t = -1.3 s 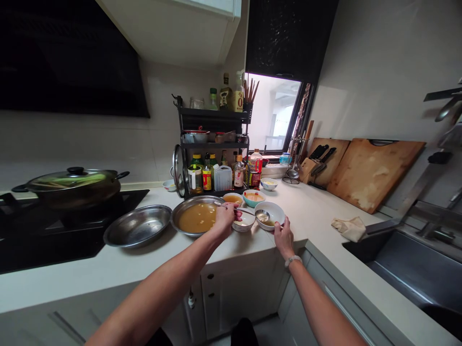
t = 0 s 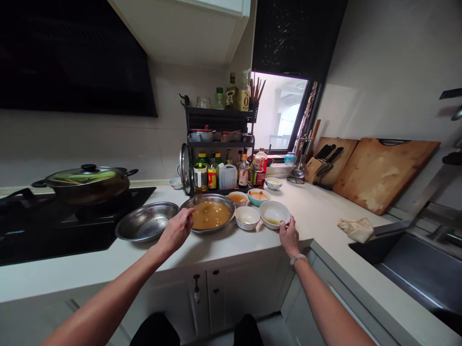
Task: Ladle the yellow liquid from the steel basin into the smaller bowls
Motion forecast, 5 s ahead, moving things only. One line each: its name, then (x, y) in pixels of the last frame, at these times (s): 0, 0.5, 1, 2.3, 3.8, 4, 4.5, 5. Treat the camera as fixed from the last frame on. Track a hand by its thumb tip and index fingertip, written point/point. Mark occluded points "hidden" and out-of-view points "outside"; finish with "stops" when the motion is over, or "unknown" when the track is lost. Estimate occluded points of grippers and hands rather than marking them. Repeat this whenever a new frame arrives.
small metal ladle: (191, 211) (239, 207) (265, 214) (228, 202) (255, 210) (264, 211) (272, 211) (262, 212)
left hand: (192, 216)/(196, 212) (236, 209)/(240, 207) (267, 217)/(272, 217) (216, 197)/(220, 196) (254, 210)/(259, 210) (265, 210)/(269, 213) (272, 213)/(274, 218) (251, 203)/(255, 203)

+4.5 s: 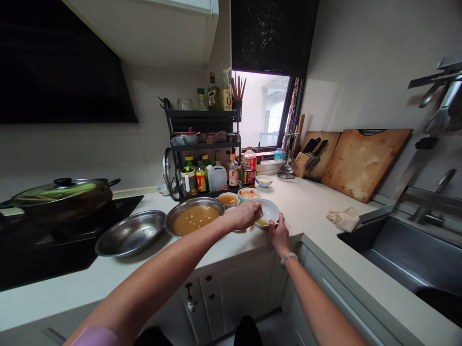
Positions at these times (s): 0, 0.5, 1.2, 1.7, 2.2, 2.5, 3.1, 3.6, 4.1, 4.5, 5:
small metal ladle: (258, 210) (250, 212) (223, 204) (186, 208) (171, 215) (176, 220) (176, 223) (174, 220) (185, 221) (185, 222) (180, 223)
left hand: (259, 213)/(261, 217) (239, 204)/(242, 204) (212, 200)/(217, 198) (177, 205)/(182, 203) (163, 214)/(171, 214) (173, 223)/(179, 221) (173, 231)/(180, 226) (177, 232)/(185, 227) (193, 234)/(198, 235) (182, 232)/(189, 230) (186, 236)/(193, 226)
right hand: (271, 220)/(277, 210) (272, 220)/(277, 211) (272, 218)/(276, 211) (272, 216)/(274, 212) (272, 216)/(276, 212) (272, 216)/(276, 212) (271, 215)/(273, 214) (263, 215)/(273, 207) (192, 247)/(179, 231) (180, 245)/(173, 239) (179, 246)/(173, 239)

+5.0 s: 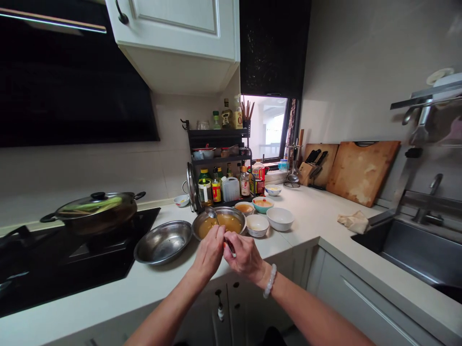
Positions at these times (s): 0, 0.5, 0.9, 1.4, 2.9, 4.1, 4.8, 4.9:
small metal ladle: (219, 227) (269, 195) (274, 200) (275, 201) (269, 195) (271, 197) (239, 207) (242, 203)
left hand: (223, 239)/(228, 230) (194, 245)/(196, 246) (205, 242)/(207, 249) (208, 245)/(210, 249) stops
right hand: (226, 245)/(220, 239) (275, 197)/(269, 195) (279, 197)/(275, 197) (286, 194)/(284, 194) (275, 194)/(272, 193) (285, 190)/(284, 191) (253, 212)/(248, 209) (258, 209)/(252, 206)

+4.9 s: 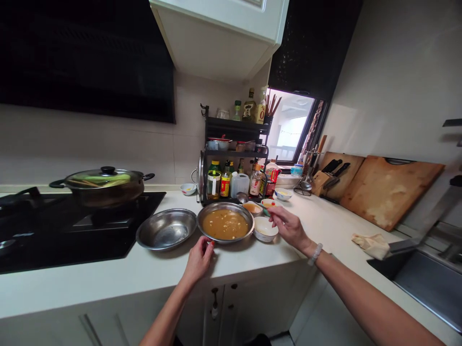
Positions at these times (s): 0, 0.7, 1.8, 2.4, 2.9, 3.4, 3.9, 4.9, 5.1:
small metal ladle: (257, 204) (285, 208) (278, 203) (256, 204) (285, 201) (286, 207) (291, 207) (295, 207) (291, 204)
right hand: (275, 214)/(268, 210) (295, 204)/(293, 203) (297, 197)/(298, 198) (274, 211)/(269, 207) (295, 198)/(293, 198) (296, 204)/(294, 203) (302, 204)/(298, 203) (311, 201)/(313, 203) (308, 199)/(310, 199)

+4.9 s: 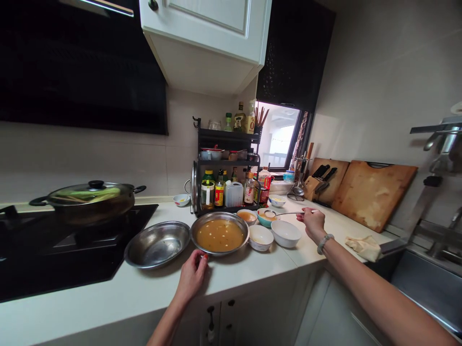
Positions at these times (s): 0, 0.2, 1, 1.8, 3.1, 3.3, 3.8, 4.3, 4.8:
small metal ladle: (288, 213) (284, 210) (240, 227) (283, 217) (254, 215) (250, 215) (285, 213) (287, 216) (278, 210)
right hand: (302, 207)/(304, 208) (300, 204)/(301, 205) (256, 237)/(249, 232) (292, 213)/(290, 212) (270, 212)/(266, 211) (266, 226)/(259, 221) (292, 210)/(288, 209) (301, 210)/(300, 210) (294, 203)/(295, 204)

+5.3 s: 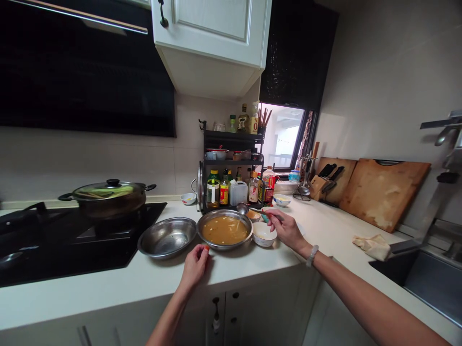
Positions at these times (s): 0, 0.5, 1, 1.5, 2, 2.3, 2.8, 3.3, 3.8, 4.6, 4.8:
small metal ladle: (258, 211) (286, 214) (291, 212) (279, 207) (255, 210) (281, 205) (288, 213) (290, 212) (277, 206) (275, 204) (285, 208)
right hand: (272, 214)/(267, 211) (293, 209)/(290, 208) (304, 206)/(304, 207) (294, 200)/(296, 201) (270, 215)/(264, 212) (291, 202)/(287, 202) (299, 209)/(297, 207) (306, 206)/(306, 206) (294, 198)/(295, 199) (289, 200)/(286, 200) (294, 204)/(290, 203)

